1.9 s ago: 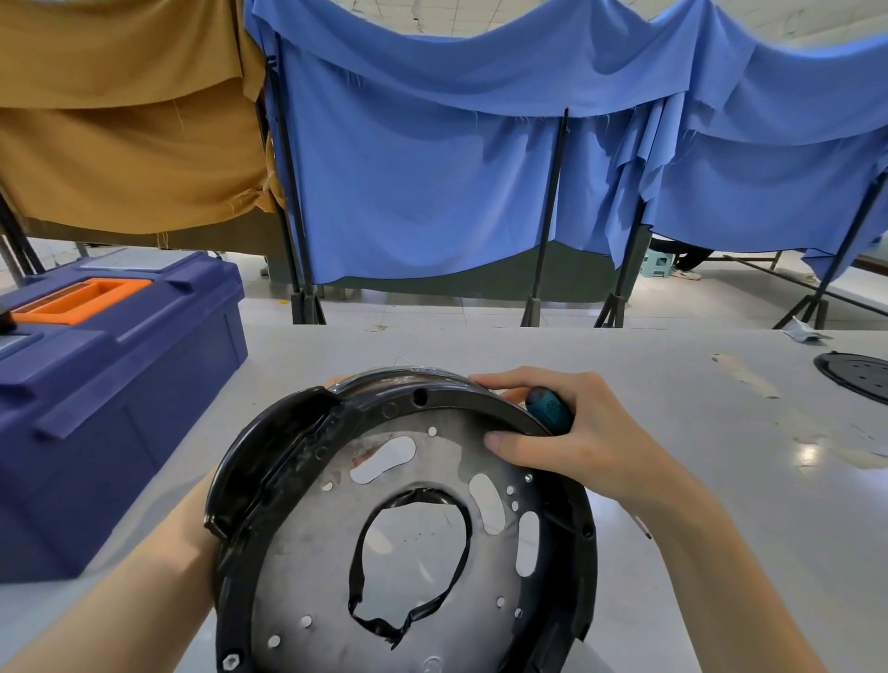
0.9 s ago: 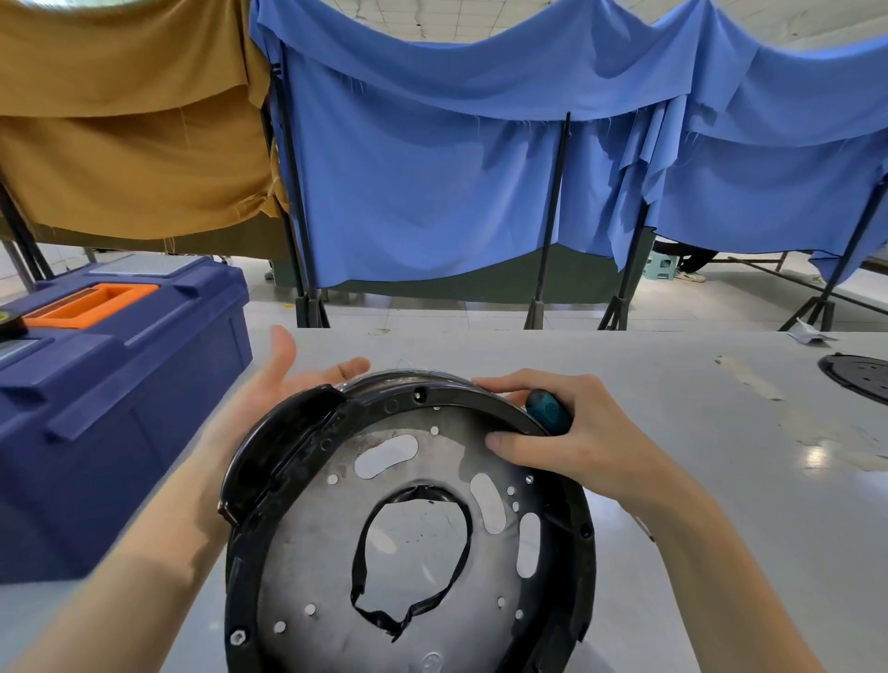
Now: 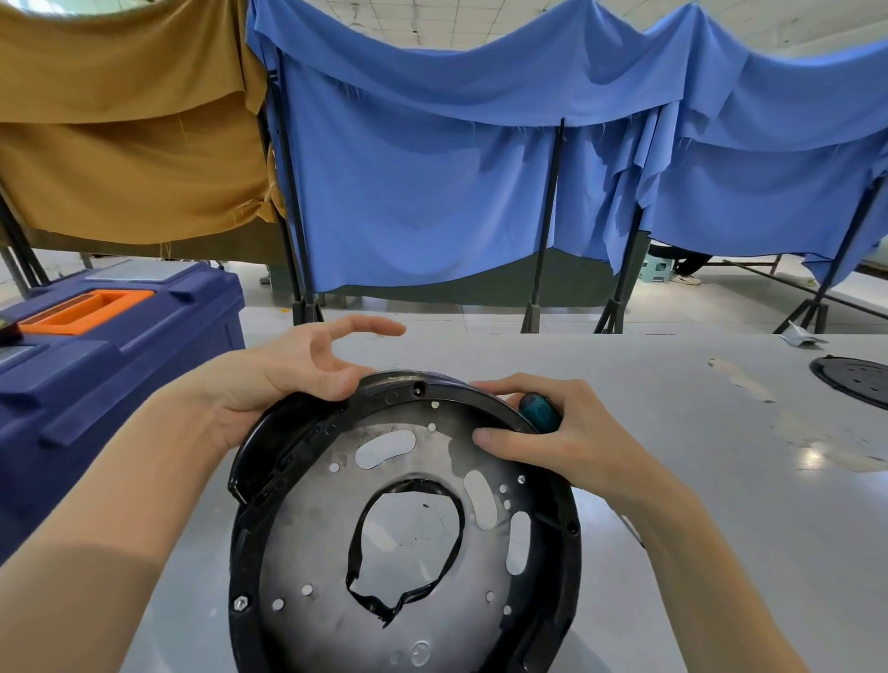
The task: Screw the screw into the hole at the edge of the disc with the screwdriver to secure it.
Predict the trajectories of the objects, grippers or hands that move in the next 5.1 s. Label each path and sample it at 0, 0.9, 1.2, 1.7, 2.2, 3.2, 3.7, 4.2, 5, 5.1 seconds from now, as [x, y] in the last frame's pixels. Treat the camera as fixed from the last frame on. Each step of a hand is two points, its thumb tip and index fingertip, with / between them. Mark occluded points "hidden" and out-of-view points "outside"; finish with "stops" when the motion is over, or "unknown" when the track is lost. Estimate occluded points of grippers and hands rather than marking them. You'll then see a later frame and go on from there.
round black-rimmed metal disc base: [404, 538] [370, 530] [366, 531] [369, 531] [392, 538] [398, 544] stops
teal-handled screwdriver: [545, 418] [559, 460] [534, 470] [546, 447] [583, 371] [507, 394] [500, 379] [490, 382] [512, 385] [517, 386]
small silver nut: hidden hidden hidden hidden [505, 373] [450, 390] [442, 385] hidden hidden hidden
left hand: [368, 403]/[408, 342] [324, 408]/[358, 361] [312, 418]/[354, 367] [327, 403]/[352, 357] [384, 418]/[404, 348] [406, 411]/[417, 344] [404, 410]/[411, 344] [413, 425]/[415, 344] [403, 412]/[417, 345] [405, 411]/[416, 344]
right hand: [476, 435]/[470, 394] [549, 491]/[544, 482] [527, 505]/[531, 494] [531, 473]/[533, 468] [486, 383]/[515, 373] [456, 399]/[460, 388] [433, 387]/[449, 378] [452, 396]/[452, 383] [433, 391]/[452, 383] [436, 391]/[453, 381]

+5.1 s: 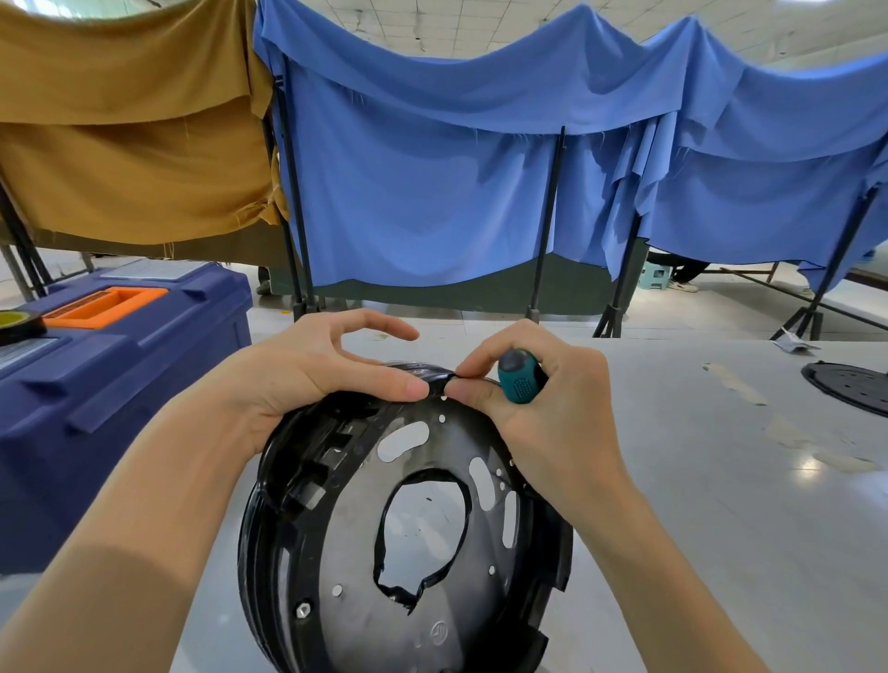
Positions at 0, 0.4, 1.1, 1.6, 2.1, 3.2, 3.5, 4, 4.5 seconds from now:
round black-rimmed metal disc base: [407, 527] [403, 525] [397, 521] [360, 448] [373, 454] [370, 501] [381, 517] [382, 524] [388, 531]
teal-handled screwdriver: [520, 380] [499, 426] [476, 445] [499, 426] [493, 524] [542, 586] [549, 610] [542, 618] [562, 623]
left hand: [417, 402]/[425, 341] [422, 408]/[420, 338] [423, 399]/[408, 337] [448, 376]/[422, 266] [460, 410]/[438, 311] [460, 516]/[497, 445] [470, 560]/[492, 492] [473, 566]/[494, 515] [480, 579]/[499, 524]
right hand: [444, 385]/[461, 374] [463, 397]/[454, 379] [452, 426]/[441, 373] [441, 400]/[433, 360] [464, 425]/[436, 390] [501, 485]/[483, 522] [504, 504]/[518, 534] [506, 511]/[519, 540] [520, 513]/[549, 545]

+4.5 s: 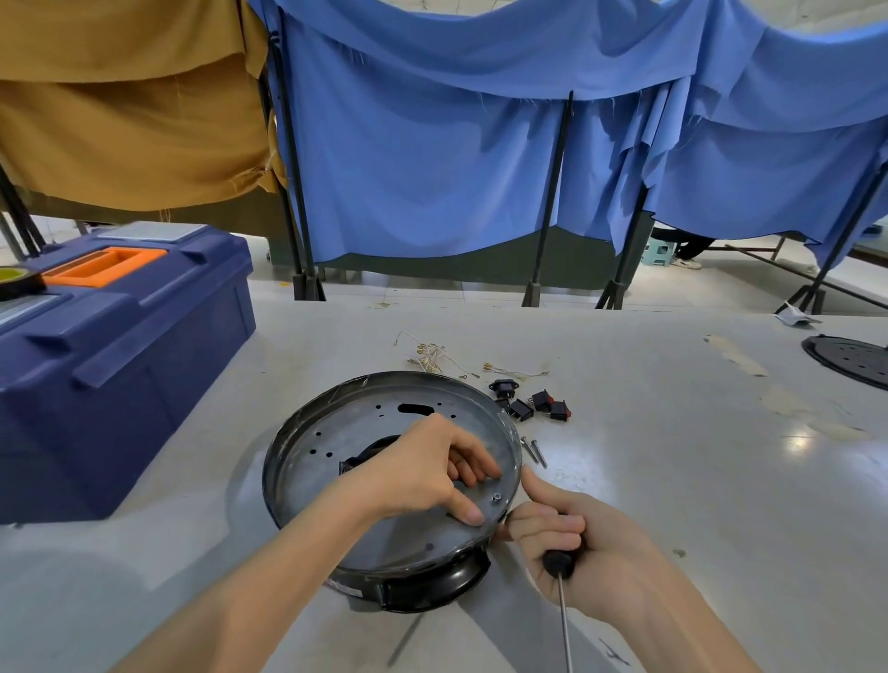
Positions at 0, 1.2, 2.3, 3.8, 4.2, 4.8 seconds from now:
teal-handled screwdriver: [559, 568] [568, 426] [512, 424] [507, 424] [501, 422] [499, 421]
left hand: [481, 530]/[500, 480] [489, 531]/[498, 488] [490, 529]/[498, 489] [515, 430]/[529, 392] [508, 422]/[533, 413] [512, 422]/[530, 415]
right hand: [521, 467]/[549, 496] [620, 328]/[601, 371] [523, 347]/[485, 374] [471, 369]/[507, 367] [482, 369]/[480, 353] [471, 370]/[492, 358]

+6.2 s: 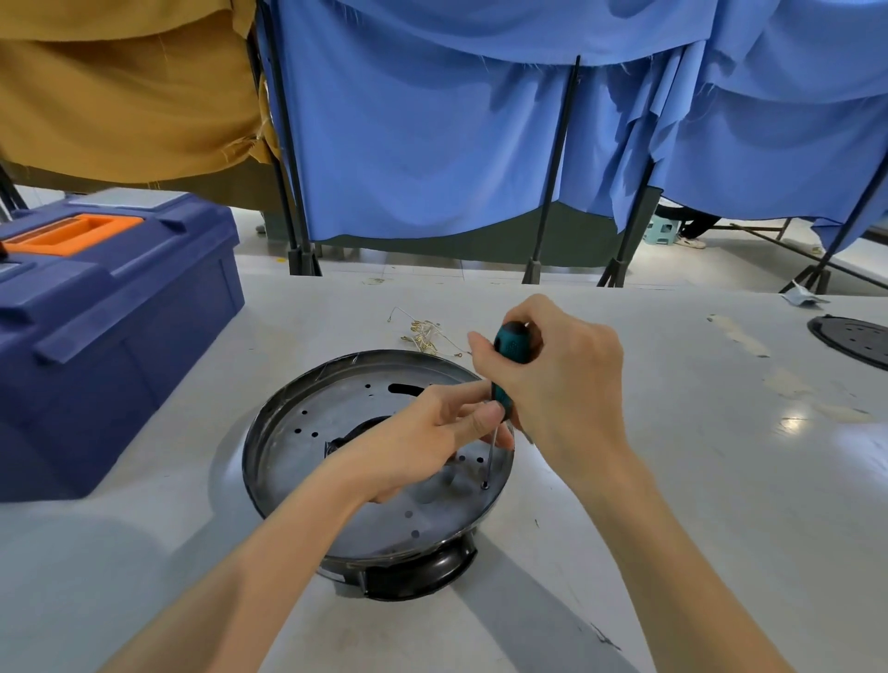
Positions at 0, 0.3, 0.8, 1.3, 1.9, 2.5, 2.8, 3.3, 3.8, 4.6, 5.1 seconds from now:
left hand: [504, 401]/[523, 413] [498, 398]/[526, 424] [506, 409]/[526, 420] [508, 426]/[517, 408] [489, 411]/[514, 410] [499, 405]/[524, 411] [506, 411]/[519, 407] [504, 423]/[523, 405] [496, 444]/[510, 423] [506, 452]/[500, 427] [520, 405]/[531, 407]
right hand: [468, 330]/[500, 329] [476, 351]/[458, 319] [447, 329]/[499, 360] [465, 337]/[479, 342] [470, 353]/[467, 346] [489, 353]/[465, 326] [474, 339]/[499, 349] [480, 346]/[477, 326] [474, 365]/[453, 341] [504, 320]/[534, 342] [494, 265]/[459, 316]

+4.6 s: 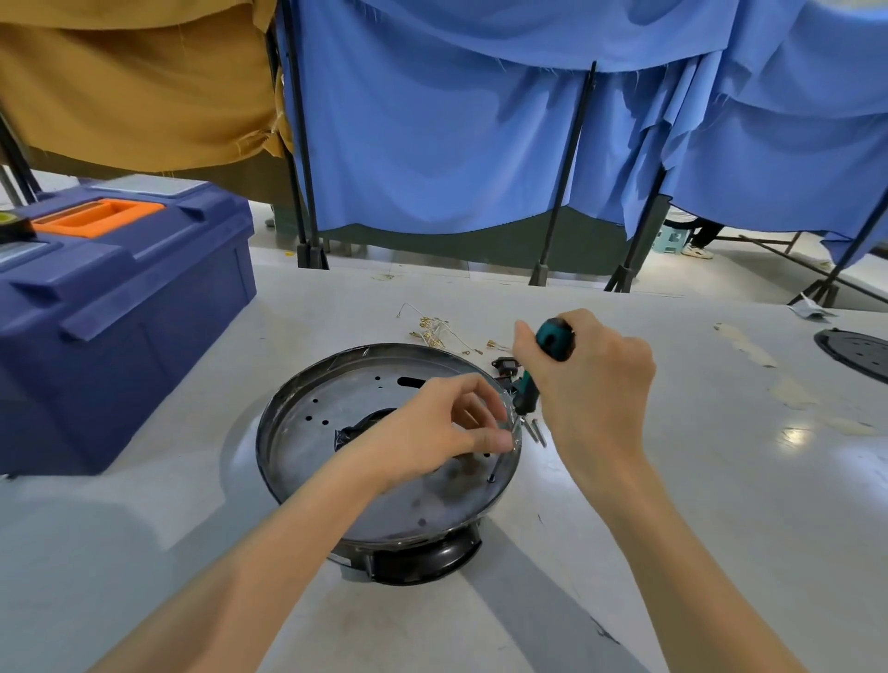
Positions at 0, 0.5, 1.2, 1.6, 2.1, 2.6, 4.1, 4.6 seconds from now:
teal-handled screwdriver: [526, 395] [508, 390] [512, 386] [514, 391] [511, 393] [516, 393] hidden hidden
left hand: [514, 446]/[509, 421] [531, 399]/[541, 402] [523, 397]/[532, 410] [520, 395]/[539, 399] [509, 391]/[533, 411] [510, 407]/[528, 426] [518, 415]/[547, 400] [520, 415]/[549, 404]
right hand: [518, 316]/[546, 339] [513, 261]/[475, 310] [494, 242]/[514, 343] [494, 270]/[523, 337] [479, 269]/[516, 342] [504, 256]/[506, 343] [556, 278]/[491, 352] [552, 287]/[503, 351]

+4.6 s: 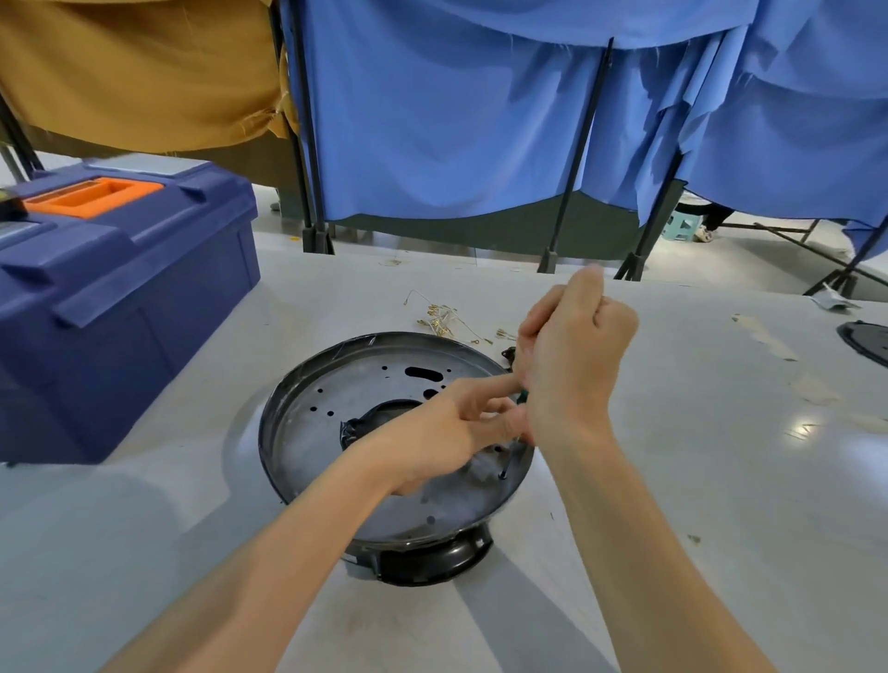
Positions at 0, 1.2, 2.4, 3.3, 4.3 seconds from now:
left hand: [535, 410]/[567, 399] [537, 407]/[560, 390] [539, 408]/[563, 397] [525, 403]/[543, 412] [541, 409]/[565, 409]
right hand: [573, 275]/[520, 343] [554, 257]/[529, 341] [546, 253]/[535, 330] [499, 249]/[493, 331] [558, 266]/[512, 339]

